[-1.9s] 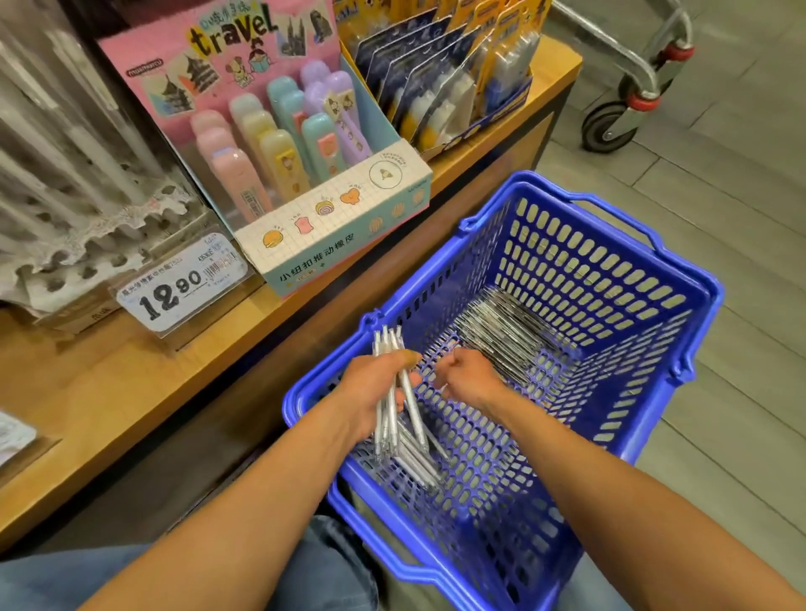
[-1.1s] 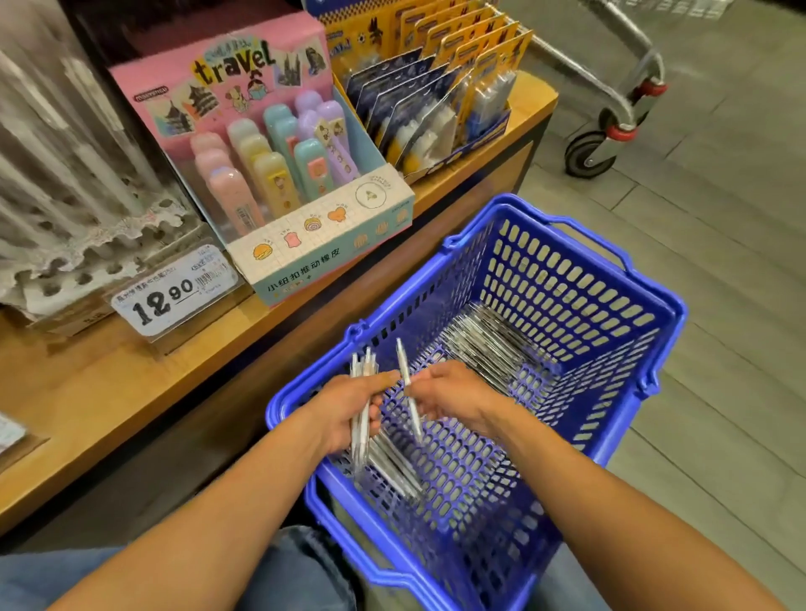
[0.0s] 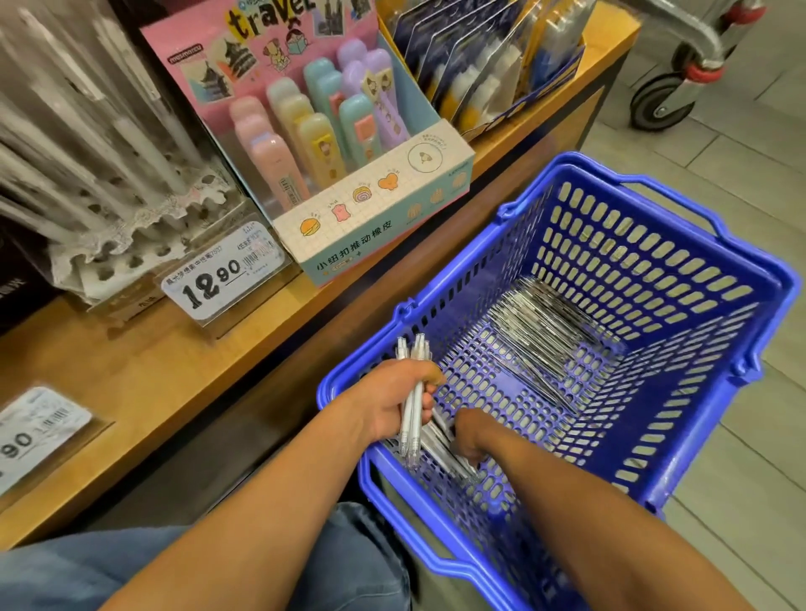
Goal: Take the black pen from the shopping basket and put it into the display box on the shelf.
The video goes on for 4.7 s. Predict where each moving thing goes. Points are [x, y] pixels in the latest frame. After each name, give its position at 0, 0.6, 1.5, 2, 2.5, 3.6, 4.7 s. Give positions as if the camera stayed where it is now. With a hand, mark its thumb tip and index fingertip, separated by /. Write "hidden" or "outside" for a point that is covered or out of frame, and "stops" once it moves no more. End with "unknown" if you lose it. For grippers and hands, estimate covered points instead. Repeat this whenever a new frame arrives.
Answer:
white pen: hidden hidden [465, 411] [431, 402] hidden hidden hidden
left hand: [438, 385]/[433, 386] [460, 359]/[469, 377] [444, 377]/[440, 373] [462, 366]/[461, 375] [445, 381]/[438, 376] [447, 375]/[443, 377] [448, 370]/[449, 374]
right hand: [461, 447]/[464, 447] [438, 397]/[445, 385] [462, 415]/[472, 418] [428, 396]/[435, 392] [464, 451]/[464, 444] [453, 384]/[459, 382] [477, 365]/[481, 372]

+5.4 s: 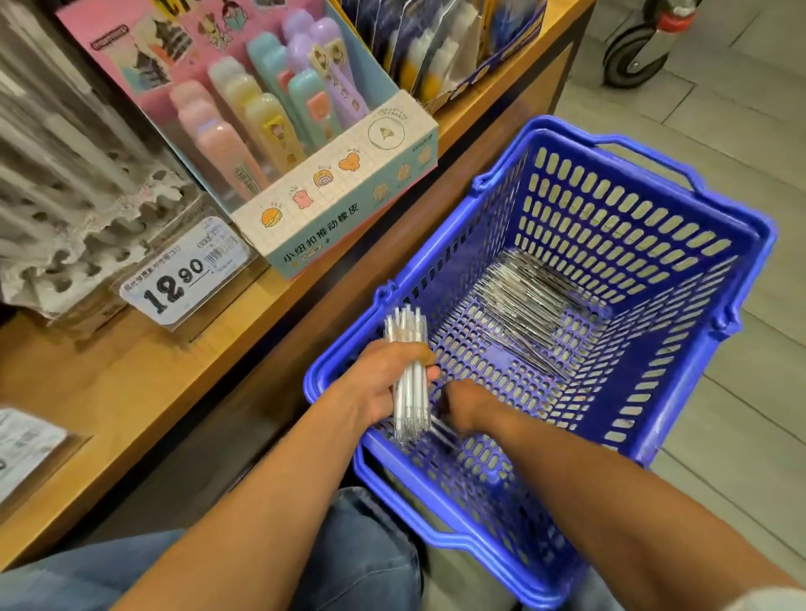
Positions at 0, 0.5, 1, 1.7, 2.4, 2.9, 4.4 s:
bunch of white pens: [409, 373] [409, 373] [412, 372] [407, 371] [423, 370] [342, 429] hidden
white pen: hidden [439, 431] [439, 431] [439, 431] [495, 387] outside hidden
left hand: [432, 363]/[431, 358] [435, 362]/[434, 359] [452, 340]/[442, 354] [431, 364]/[426, 357] [444, 360]/[438, 351] [428, 400]/[414, 367] unknown
right hand: [449, 416]/[454, 414] [464, 407]/[479, 415] [416, 388]/[431, 372] [428, 395]/[430, 396] [483, 363]/[494, 368] [760, 362]/[739, 434] unknown

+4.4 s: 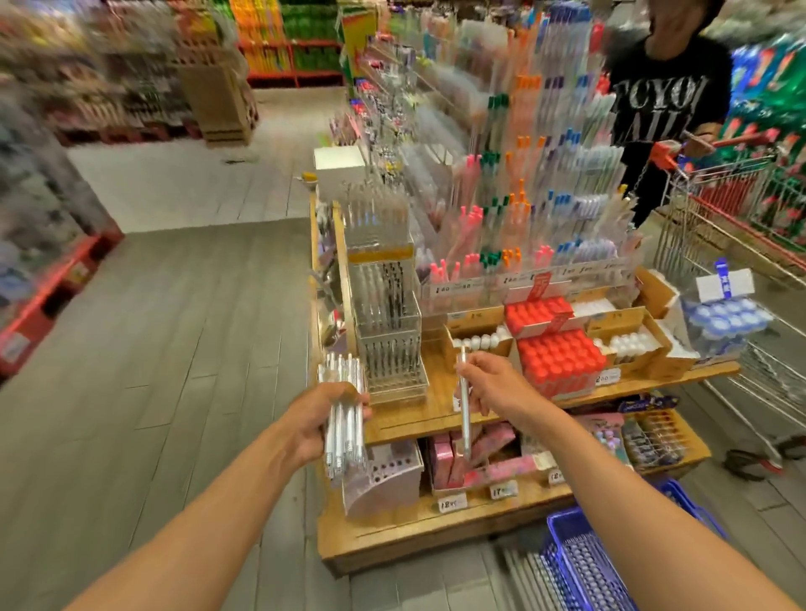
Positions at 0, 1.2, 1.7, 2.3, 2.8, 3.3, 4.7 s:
bunch of white pens: [343, 415] [346, 265] [340, 254] [335, 247] [340, 230] [328, 246] [338, 242]
white pen: [465, 401] [377, 162] [365, 187] hidden hidden hidden hidden
white pen: hidden hidden hidden hidden [352, 220] [374, 187] hidden
left hand: [363, 404]/[369, 399] [359, 257]/[362, 257] [353, 246]/[357, 247] [347, 238]/[353, 240] [356, 215]/[362, 218] [342, 231]/[345, 232] [354, 222]/[360, 228]
right hand: [457, 364]/[458, 379] [377, 149]/[380, 153] [364, 169]/[368, 169] [364, 194]/[370, 192] [349, 194]/[354, 200] [367, 164]/[377, 165] [341, 193]/[340, 197]

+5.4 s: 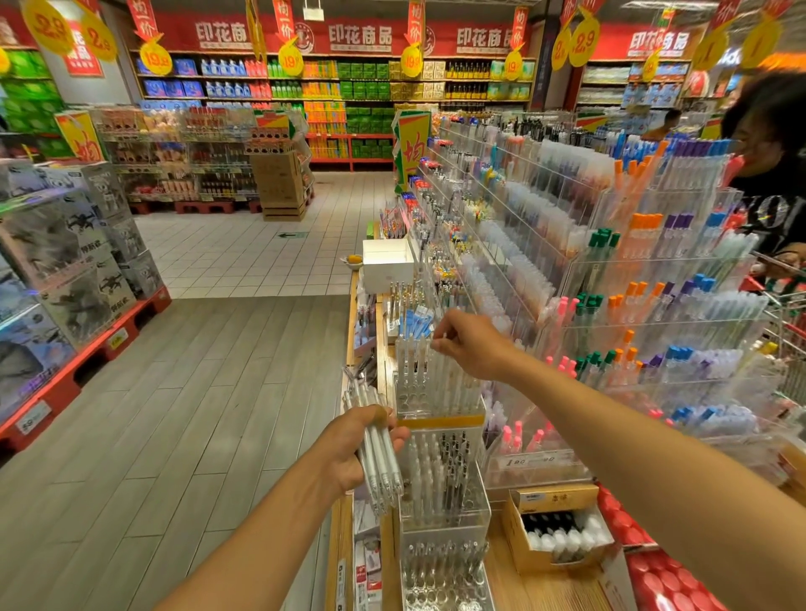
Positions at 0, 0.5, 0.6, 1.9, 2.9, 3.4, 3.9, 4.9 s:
bunch of white pens: [375, 442] [387, 436] [390, 432] [377, 431] [371, 429] [378, 435] [382, 431] [378, 452]
white pen: hidden hidden hidden hidden [409, 356] [423, 364] hidden hidden
left hand: [394, 426]/[396, 422] [409, 417]/[415, 418] [415, 410]/[422, 411] [397, 408]/[401, 410] [388, 399]/[395, 404] [394, 411]/[402, 413] [404, 406]/[409, 408] [389, 420]/[397, 426]
right hand: [432, 341]/[438, 340] [421, 360]/[424, 349] [415, 353]/[412, 350] [411, 341]/[417, 339] [411, 309]/[417, 316] [415, 331]/[427, 334] [410, 357]/[417, 353] [429, 325]/[426, 330]

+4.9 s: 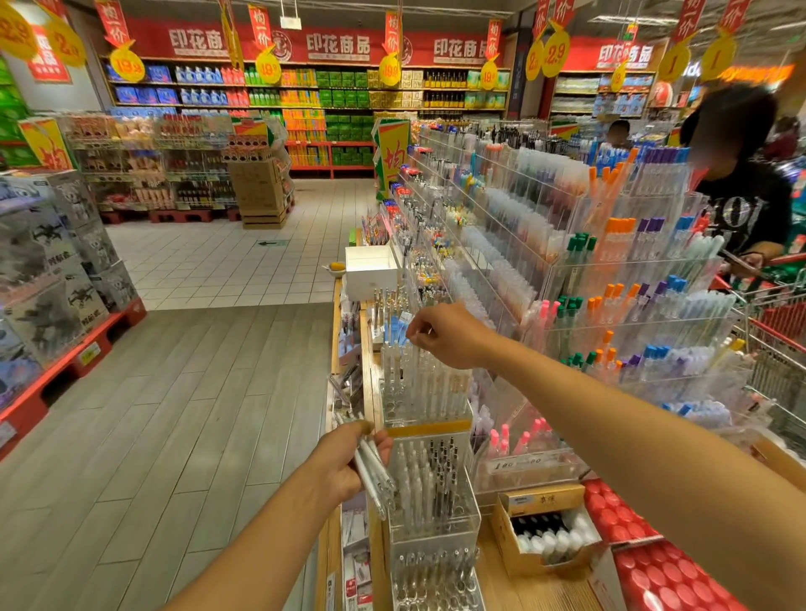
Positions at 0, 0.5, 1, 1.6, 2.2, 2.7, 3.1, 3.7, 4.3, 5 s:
bunch of white pens: [366, 462] [369, 457] [375, 451] [384, 437] [357, 454] [356, 454] [361, 448] [362, 431] [369, 438] [361, 457]
white pen: hidden hidden hidden [395, 427] [406, 359] [402, 359] hidden hidden hidden hidden
white pen: hidden hidden hidden hidden hidden hidden hidden [373, 419] [379, 392] [399, 377]
left hand: [376, 429]/[385, 434] [381, 423]/[390, 426] [394, 416]/[402, 424] [407, 397]/[417, 405] [366, 425]/[376, 423] [363, 427]/[373, 428] [378, 418]/[385, 421] [381, 389]/[391, 398] [377, 380]/[394, 388] [371, 425]/[382, 424]
right hand: [415, 332]/[411, 336] [411, 337]/[408, 340] [407, 366]/[406, 364] [379, 368]/[386, 371] [403, 319]/[402, 327] [398, 323]/[398, 326] [392, 349]/[392, 349] [371, 356]/[366, 353] [384, 341]/[390, 345] [396, 349]/[401, 344]

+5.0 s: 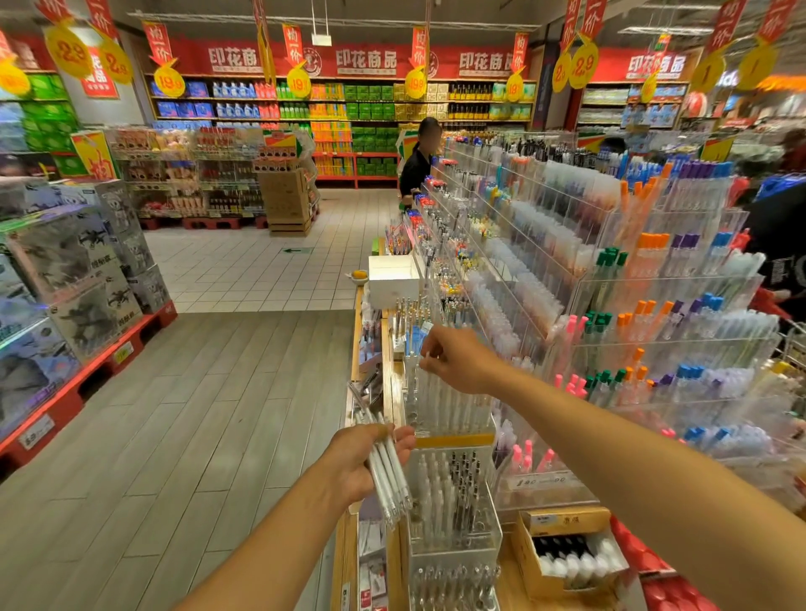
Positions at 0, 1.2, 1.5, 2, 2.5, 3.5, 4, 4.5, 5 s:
white pen: hidden [418, 361] [415, 381] hidden hidden hidden hidden hidden hidden
white pen: hidden hidden hidden [393, 439] [397, 412] [428, 398] hidden hidden hidden
white pen: hidden hidden hidden hidden hidden hidden [389, 451] [396, 405] [421, 372]
left hand: [395, 434]/[405, 434] [392, 433]/[406, 435] [394, 435]/[405, 434] [401, 412]/[413, 415] [398, 387]/[418, 390] [390, 429]/[400, 430] [397, 408]/[408, 416] [398, 382]/[415, 385] [365, 394]/[383, 409]
right hand: [421, 359]/[426, 355] [416, 322]/[420, 329] [411, 341]/[421, 350] [407, 357]/[417, 361] [408, 367]/[406, 376] [426, 364]/[431, 361] [417, 384]/[425, 376] [402, 376]/[399, 376] [427, 334]/[425, 336]

